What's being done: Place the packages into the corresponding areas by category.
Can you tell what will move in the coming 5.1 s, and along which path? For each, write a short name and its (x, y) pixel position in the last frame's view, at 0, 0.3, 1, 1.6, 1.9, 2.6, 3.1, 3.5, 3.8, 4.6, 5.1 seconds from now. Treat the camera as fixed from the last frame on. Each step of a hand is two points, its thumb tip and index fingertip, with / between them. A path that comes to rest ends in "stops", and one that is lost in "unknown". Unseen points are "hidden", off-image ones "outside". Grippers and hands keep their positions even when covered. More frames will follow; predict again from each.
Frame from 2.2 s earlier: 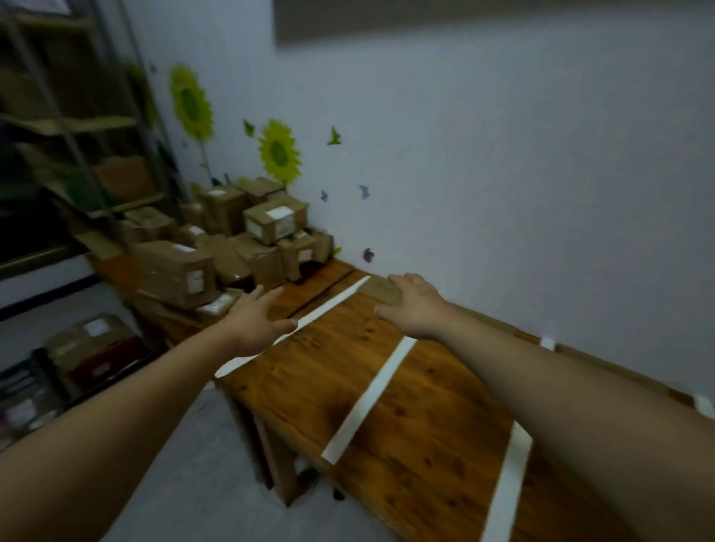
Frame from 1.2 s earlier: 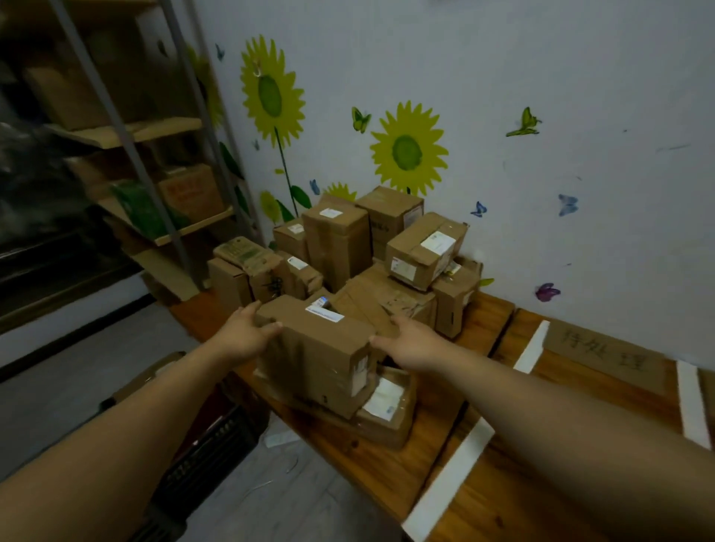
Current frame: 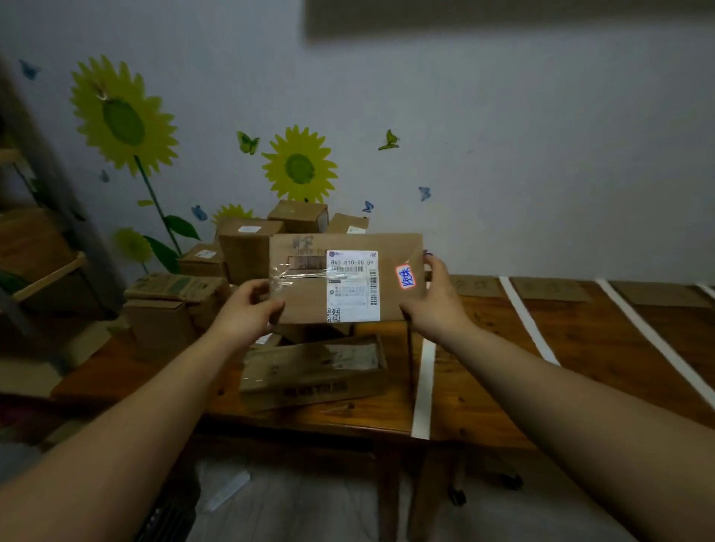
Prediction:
cardboard box with red-and-blue sticker: (346, 278) (481, 270) outside outside outside outside outside stops
cardboard box with yellow-cornered label: (313, 331) (313, 331) (313, 331) (313, 331) (313, 331) (313, 331) (313, 331) (313, 331) (313, 331) (313, 331) (313, 316)
left hand: (279, 298)/(268, 279) (414, 287)/(400, 259) outside outside outside outside outside outside outside/(639, 325) (353, 328)/(311, 311) (298, 289)/(276, 279)
right hand: (395, 296)/(418, 256) (542, 295)/(575, 247) outside outside outside outside outside outside outside/(695, 288) (402, 299)/(388, 279) (341, 304)/(340, 295)

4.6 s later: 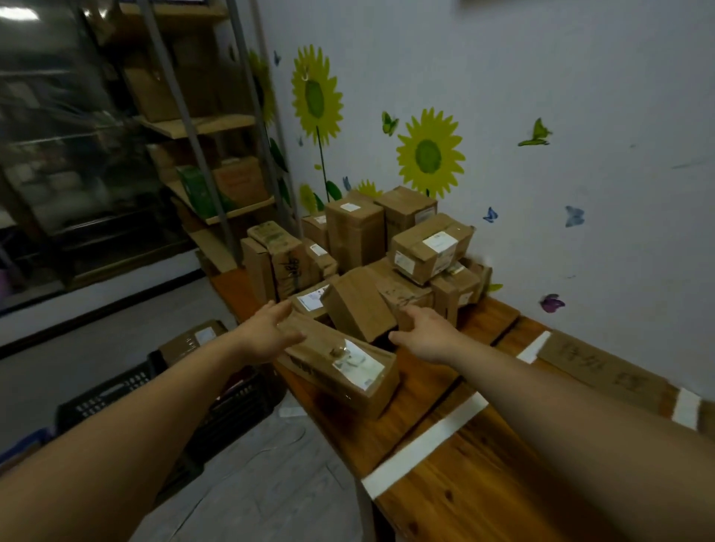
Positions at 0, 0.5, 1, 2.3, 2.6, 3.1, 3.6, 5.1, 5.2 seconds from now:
cardboard box with yellow-cornered label: (360, 304) (352, 301) (364, 308) (406, 285) outside hidden hidden hidden hidden
left hand: (305, 330)/(290, 296) (321, 274)/(321, 258) (343, 279)/(345, 270) (314, 278)/(331, 246) outside/(592, 459) unknown
right hand: (386, 329)/(400, 301) (361, 306)/(375, 298) (371, 304)/(393, 303) (386, 335)/(426, 315) unknown

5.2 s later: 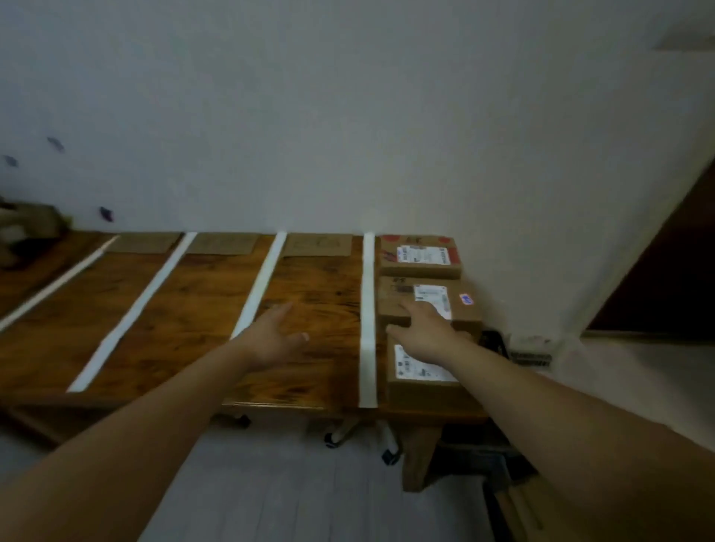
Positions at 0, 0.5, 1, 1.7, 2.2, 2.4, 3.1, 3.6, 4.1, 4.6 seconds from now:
long taped cardboard box: outside outside outside outside outside outside outside outside (196, 347) (370, 261)
left hand: (310, 332)/(292, 296) outside outside outside outside outside outside outside (164, 317)/(192, 283) (329, 251)/(333, 241)
right hand: (383, 324)/(394, 297) outside/(5, 285) outside outside outside outside outside outside (232, 416)/(305, 402) (426, 279)/(475, 269)

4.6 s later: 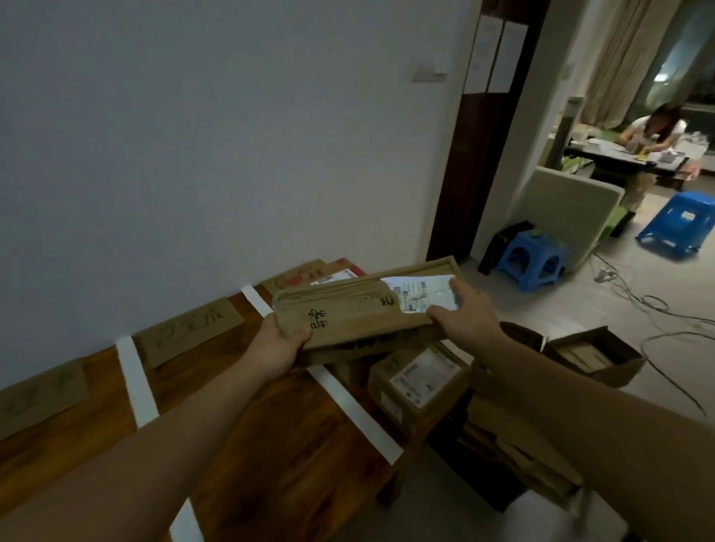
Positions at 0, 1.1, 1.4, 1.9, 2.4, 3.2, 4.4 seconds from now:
long taped cardboard box: (369, 311) (369, 302) stops
left hand: (311, 323)/(292, 311) (337, 307)/(311, 299) (243, 336)/(196, 330) unknown
right hand: (430, 301)/(454, 274) (394, 269)/(390, 259) (316, 280)/(311, 268) outside unknown

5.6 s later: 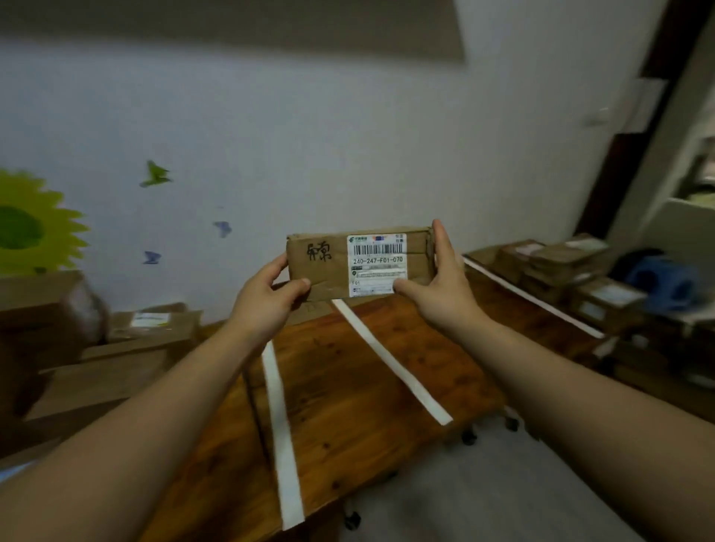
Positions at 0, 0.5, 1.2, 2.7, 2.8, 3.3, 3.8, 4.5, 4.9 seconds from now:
small cardboard box with wraparound barcode label: (361, 265) (654, 290) (636, 265) (628, 266) stops
flat cardboard box with blue-topped label: (20, 466) (20, 466) (20, 466) (20, 466) (20, 466) (20, 466) (20, 466) (20, 466) (2, 508)
left hand: (305, 276)/(299, 245) (607, 272)/(584, 252) (613, 256)/(586, 243) (615, 260)/(581, 251) (606, 257)/(572, 250) (519, 283)/(474, 281) (325, 329)/(273, 331) (6, 490)/outside outside
right hand: (398, 280)/(437, 218) (706, 287)/outside (667, 257)/(680, 247) (637, 244)/(621, 233) (630, 238)/(611, 229) (542, 254)/(514, 241) (375, 283)/(351, 266) (115, 404)/(117, 384) (42, 501)/(55, 484)

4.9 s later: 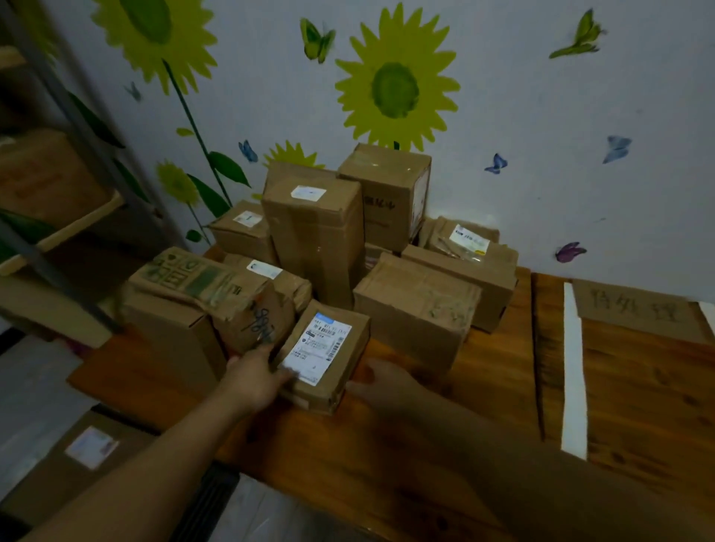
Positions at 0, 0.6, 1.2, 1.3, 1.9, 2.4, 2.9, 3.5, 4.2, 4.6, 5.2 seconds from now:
flat cardboard box with blue-topped label: (321, 354) (339, 368) (442, 286) (593, 313) hidden hidden hidden hidden outside outside outside
left hand: (297, 365)/(281, 343) (311, 393)/(307, 370) (332, 359)/(323, 263) (421, 389)/(413, 278) unknown
right hand: (349, 382)/(356, 365) (361, 391)/(372, 365) (497, 414)/(602, 285) (704, 506)/outside unknown

